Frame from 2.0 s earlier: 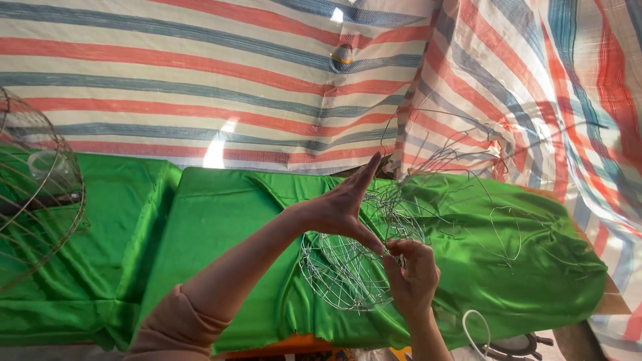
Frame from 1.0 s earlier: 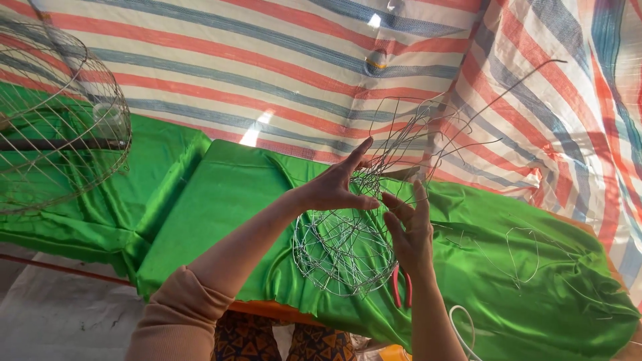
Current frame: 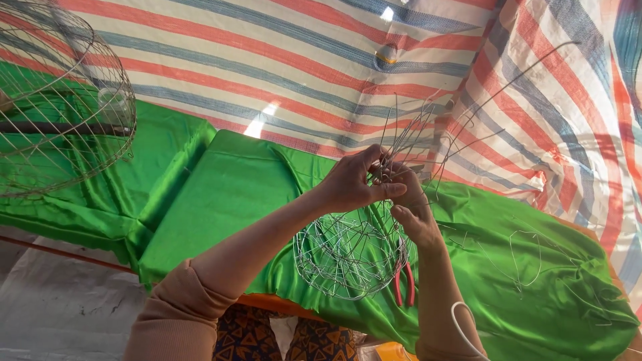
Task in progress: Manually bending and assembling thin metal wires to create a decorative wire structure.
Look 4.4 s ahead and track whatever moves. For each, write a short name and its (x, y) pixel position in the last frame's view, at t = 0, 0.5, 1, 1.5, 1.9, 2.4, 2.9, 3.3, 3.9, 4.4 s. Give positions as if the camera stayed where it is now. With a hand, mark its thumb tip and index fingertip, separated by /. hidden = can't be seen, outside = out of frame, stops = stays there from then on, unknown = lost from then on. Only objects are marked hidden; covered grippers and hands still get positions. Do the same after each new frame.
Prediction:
vase-shaped wire structure: (363, 216) (362, 218) (391, 183) (380, 178) (390, 174) (395, 170) (388, 167) (377, 170) (368, 167) (364, 164)
left hand: (404, 192)/(391, 166) (415, 189)/(385, 134) (352, 151)/(335, 109) (320, 188)/(300, 166) (302, 190)/(287, 179) (294, 191)/(311, 198) (277, 190)/(301, 190) (261, 187)/(287, 180) (262, 183)/(287, 184) (255, 176)/(280, 177)
right hand: (391, 209)/(385, 163) (359, 205)/(367, 167) (431, 131)/(456, 116) (400, 130)/(428, 109) (429, 121)/(456, 105) (446, 146)/(469, 110) (431, 156)/(463, 107) (466, 178)/(467, 151) (398, 201)/(385, 185) (394, 210)/(390, 201)

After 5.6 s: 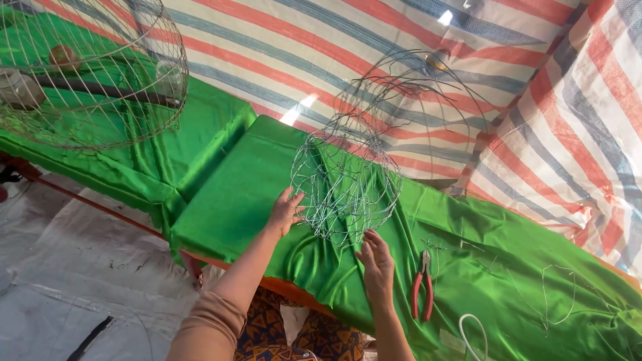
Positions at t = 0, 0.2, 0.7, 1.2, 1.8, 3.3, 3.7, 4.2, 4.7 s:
vase-shaped wire structure: (353, 165) (353, 160) (358, 170) (357, 174) (339, 152) (422, 208) (419, 208) (412, 212) (400, 212)
left hand: (301, 194)/(293, 188) (301, 186)/(296, 181) (305, 180)/(295, 179) (301, 186)/(297, 172) (284, 172)/(282, 160) (386, 174)/(387, 169) (399, 173)/(382, 150) (408, 204)/(396, 170) (395, 211)/(388, 175)
right hand: (364, 247)/(367, 232) (374, 250)/(376, 238) (400, 216)/(422, 202) (379, 210)/(389, 188) (366, 187)/(374, 163) (425, 247)/(442, 236) (451, 216)/(486, 201) (412, 224)/(450, 208) (406, 228)/(443, 207)

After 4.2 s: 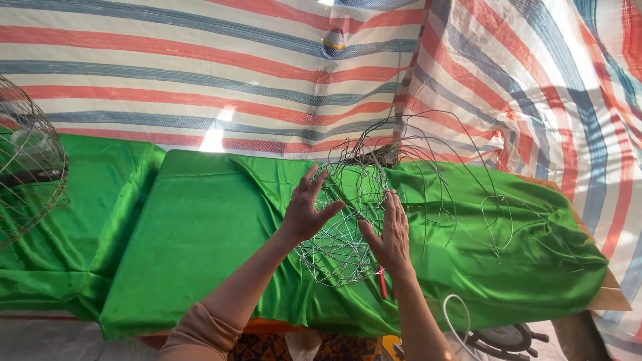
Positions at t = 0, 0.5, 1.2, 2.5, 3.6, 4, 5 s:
vase-shaped wire structure: (353, 209) (342, 212) (338, 207) (340, 209) (339, 202) (343, 202) (353, 204)
left hand: (346, 204)/(326, 172) (337, 214)/(320, 179) (316, 206)/(305, 177) (317, 174)/(322, 163) (290, 178)/(288, 160) (297, 186)/(302, 172) (368, 193)/(358, 119)
right hand: (356, 222)/(387, 192) (352, 228)/(381, 193) (339, 220)/(367, 187) (387, 185)/(382, 172) (396, 185)/(389, 175) (411, 191)/(405, 176) (371, 174)/(411, 136)

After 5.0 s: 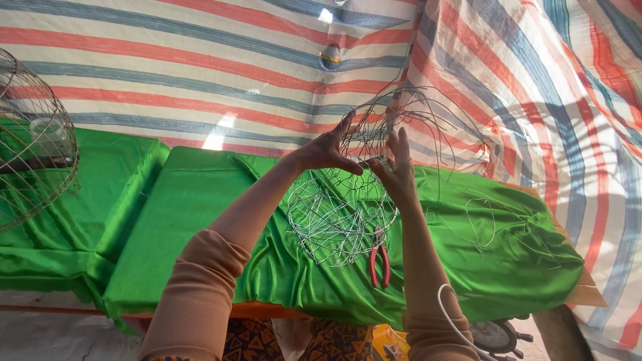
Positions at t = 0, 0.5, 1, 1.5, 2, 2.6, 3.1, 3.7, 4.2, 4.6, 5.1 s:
vase-shaped wire structure: (349, 191) (344, 192) (339, 205) (341, 204) (330, 199) (318, 143) (322, 152) (321, 194) (326, 197) (325, 200) (310, 201)
left hand: (363, 178)/(353, 113) (380, 178)/(375, 125) (374, 159)/(369, 149) (366, 158)/(370, 155) (363, 127)/(355, 140) (298, 36)/(295, 35) (298, 43)/(296, 29) (321, 110)/(318, 124) (338, 117)/(318, 136) (339, 119)/(324, 141) (331, 133)/(324, 139)
right hand: (366, 161)/(402, 128) (349, 143)/(382, 114) (341, 136)/(351, 124) (345, 141)/(351, 130) (366, 144)/(377, 116) (392, 208)/(396, 198) (364, 241)/(364, 228) (368, 335)/(369, 326) outside/(360, 359) (343, 341)/(343, 331) (348, 148)/(323, 87)

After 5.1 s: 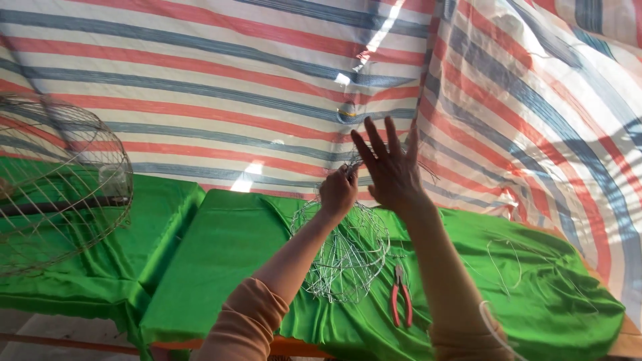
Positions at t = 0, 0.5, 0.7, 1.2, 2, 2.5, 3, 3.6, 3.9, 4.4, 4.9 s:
vase-shaped wire structure: (341, 233) (336, 225) (336, 225) (335, 224) (332, 220) (354, 218) (377, 209) (360, 219) (361, 216) (360, 212) (372, 190)
left hand: (358, 172)/(351, 178) (356, 168)/(352, 176) (356, 171)/(351, 179) (357, 170)/(350, 179) (362, 170)/(347, 171) (364, 190)/(334, 151) outside/(351, 293) (347, 221)/(315, 189) (344, 223)/(312, 192) (347, 230)/(322, 194) (344, 225)/(332, 189)
right hand: (376, 183)/(355, 134) (379, 169)/(360, 129) (373, 169)/(364, 134) (386, 161)/(388, 151) (383, 179)/(403, 123) (382, 261)/(392, 247) (376, 291)/(375, 276) (397, 237)/(406, 225) (392, 222)/(400, 209) (392, 226)/(389, 220) (406, 222)/(403, 214)

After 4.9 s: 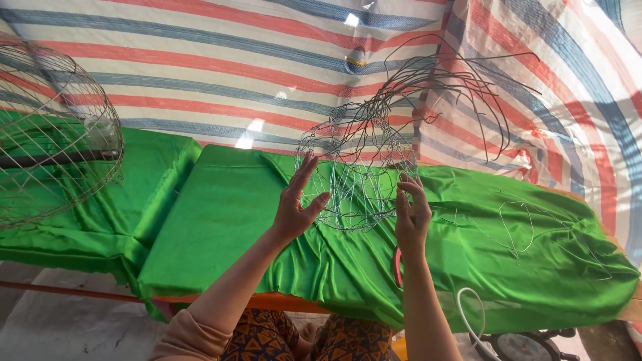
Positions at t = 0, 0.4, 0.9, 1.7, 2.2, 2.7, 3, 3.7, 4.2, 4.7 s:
vase-shaped wire structure: (361, 155) (360, 166) (349, 182) (351, 177) (352, 175) (349, 174) (345, 175) (341, 176) stops
thin looped wire piece: (518, 227) (518, 227) (518, 227) (518, 227) (518, 227) (517, 224) (497, 227) (454, 252) (454, 260) (471, 252)
left hand: (332, 194)/(319, 154) (326, 197)/(316, 162) (321, 197)/(308, 165) (320, 198)/(302, 167) (317, 197)/(298, 166) (316, 199)/(297, 168) (315, 200)/(297, 169) (310, 207)/(292, 176) (309, 218)/(291, 186) (315, 231)/(290, 192)
right hand: (402, 192)/(399, 183) (392, 201)/(390, 192) (385, 209)/(394, 195) (476, 242)/(485, 232) (482, 246)/(488, 232) (489, 232)/(486, 234) (514, 209)/(509, 208) (513, 225)/(511, 217) (510, 224)/(509, 224) (528, 217)/(525, 215)

